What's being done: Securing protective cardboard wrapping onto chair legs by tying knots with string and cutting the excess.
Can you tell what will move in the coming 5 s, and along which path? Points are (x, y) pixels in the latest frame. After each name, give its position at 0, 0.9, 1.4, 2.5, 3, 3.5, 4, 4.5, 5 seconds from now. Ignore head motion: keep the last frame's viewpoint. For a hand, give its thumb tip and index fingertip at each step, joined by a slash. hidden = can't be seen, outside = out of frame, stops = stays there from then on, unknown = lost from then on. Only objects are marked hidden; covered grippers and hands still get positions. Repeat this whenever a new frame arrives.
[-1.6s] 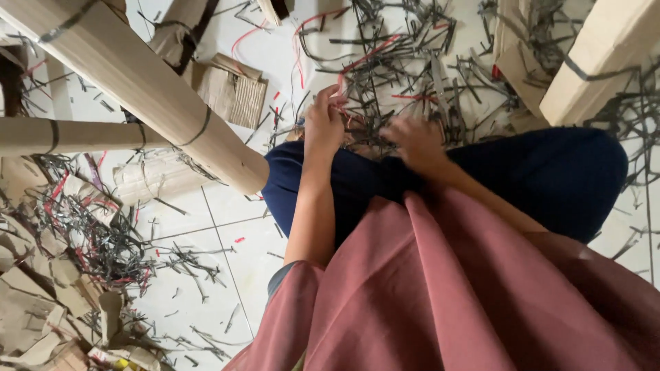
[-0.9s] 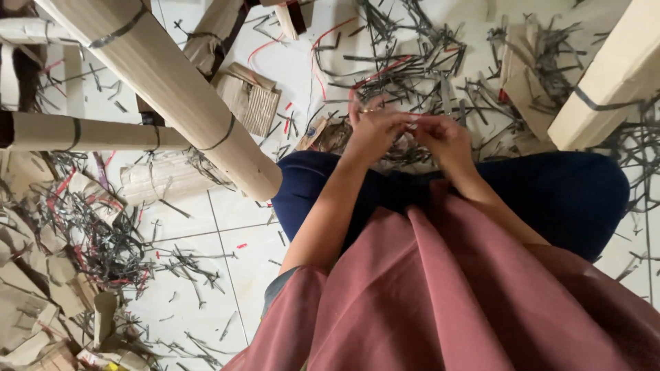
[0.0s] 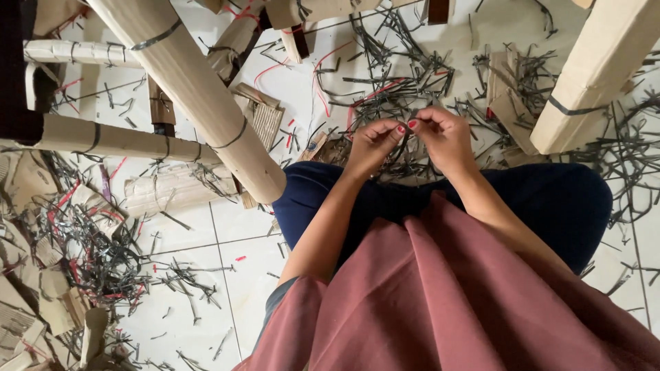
piece of black plastic string: (406, 128) (400, 122) (399, 119) (403, 126) (397, 128) (433, 103) outside outside outside
left hand: (403, 128)/(405, 130) (395, 122)/(397, 126) (391, 120)/(394, 125) (398, 120)/(400, 122) (372, 106)/(376, 119) (400, 167)/(401, 168) (398, 174)/(387, 165) (406, 126)/(399, 132) (406, 132)/(404, 130)
right hand: (409, 122)/(411, 122) (394, 124)/(408, 113) (404, 120)/(406, 123) (410, 124)/(410, 116) (407, 126)/(410, 121) (449, 76)/(454, 77) outside outside outside

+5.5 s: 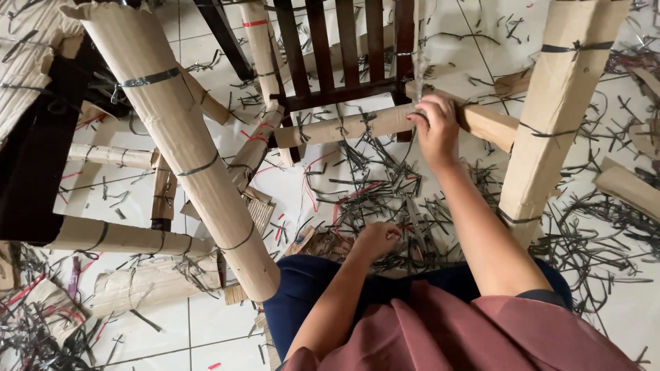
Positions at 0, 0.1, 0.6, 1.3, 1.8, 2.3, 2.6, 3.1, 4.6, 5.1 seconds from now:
piece of black plastic string: (418, 95) (411, 91) (416, 111) (420, 135) (410, 147) (421, 122) (418, 110) (422, 115) (411, 106) (410, 113)
left hand: (395, 234)/(398, 232) (394, 236)/(397, 234) (391, 236)/(394, 232) (417, 139)/(420, 136) (411, 156)/(418, 157) (420, 124)/(421, 123) (410, 109)/(411, 116) (415, 125)/(415, 118) (411, 102)/(408, 103) (415, 124)/(396, 86)
right hand: (406, 112)/(416, 104) (410, 108)/(414, 106) (389, 88)/(408, 110) (390, 87)/(415, 111) (405, 110)/(404, 100) (430, 117)/(419, 107) (434, 116)/(425, 113) (433, 126)/(421, 119) (418, 111)/(416, 116) (420, 120)/(416, 115)

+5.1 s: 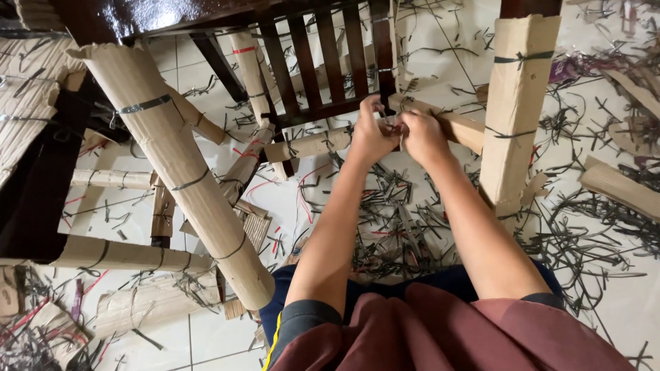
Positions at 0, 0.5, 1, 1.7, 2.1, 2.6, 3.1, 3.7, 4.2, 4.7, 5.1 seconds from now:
piece of black plastic string: (393, 124) (402, 122) (394, 110) (396, 107) (406, 119) (407, 130) (411, 114) (406, 118) stops
left hand: (398, 133)/(377, 99) (405, 128)/(401, 117) (397, 124)/(398, 123) (378, 111)/(382, 110) (396, 117)/(394, 118) (388, 116)/(394, 113) (397, 121)/(402, 116) (396, 124)/(403, 119) (392, 126)/(392, 86) (395, 120)/(399, 112) (398, 117)/(400, 115)
right hand: (404, 130)/(400, 125) (412, 123)/(401, 121) (400, 107)/(392, 104) (410, 106)/(405, 96) (402, 124)/(402, 126) (409, 152)/(405, 151) (416, 109)/(412, 110) (401, 121)/(406, 107) (403, 119)/(404, 119) (404, 126)/(400, 123) (403, 126)/(401, 122)

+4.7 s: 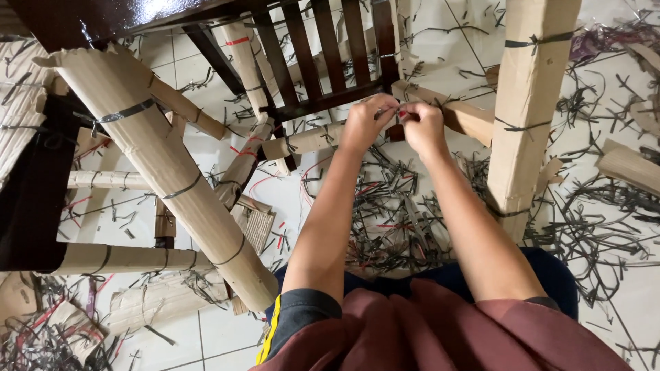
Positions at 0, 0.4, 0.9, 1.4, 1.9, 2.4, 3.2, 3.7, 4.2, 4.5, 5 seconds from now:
black-handled scissors: (416, 229) (416, 229) (416, 229) (416, 229) (416, 229) (420, 225) (433, 230) (433, 213) (423, 178) (411, 183) (413, 160)
piece of black plastic string: (397, 110) (398, 108) (397, 107) (391, 119) hidden hidden (402, 119) (401, 109) (395, 112) (389, 114) (381, 113)
left hand: (393, 110)/(397, 102) (395, 107)/(397, 105) (386, 103)/(393, 99) (376, 116)/(381, 109) (383, 189)/(388, 193) (387, 261)/(385, 251) (404, 143)/(395, 107) (404, 125)/(409, 117) (376, 108)/(378, 107) (375, 107)/(373, 110) (366, 107)/(369, 109)
right hand: (404, 115)/(399, 112) (403, 115)/(400, 111) (410, 111)/(408, 107) (402, 131)/(410, 132) (416, 198)/(428, 210) (416, 247)/(436, 252) (424, 250)/(422, 263) (432, 231)/(408, 240) (436, 188)/(399, 210) (427, 191)/(388, 217) (424, 161)/(395, 189)

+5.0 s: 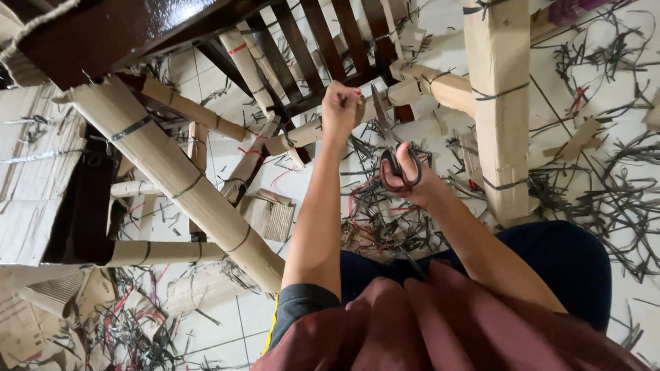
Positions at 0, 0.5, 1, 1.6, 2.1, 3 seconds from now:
black-handled scissors: (390, 139) (414, 210) (372, 215) (384, 178) (370, 231) (412, 203)
left hand: (353, 92)/(355, 95) (345, 193)/(340, 184) (336, 210)/(334, 199) (344, 222)/(347, 217) (384, 264)/(383, 265) (394, 254)/(396, 256)
right hand: (408, 139)/(385, 171) (425, 228)/(436, 225) (388, 232)/(393, 231) (392, 188)/(407, 190) (384, 240)/(401, 243) (424, 216)/(434, 209)

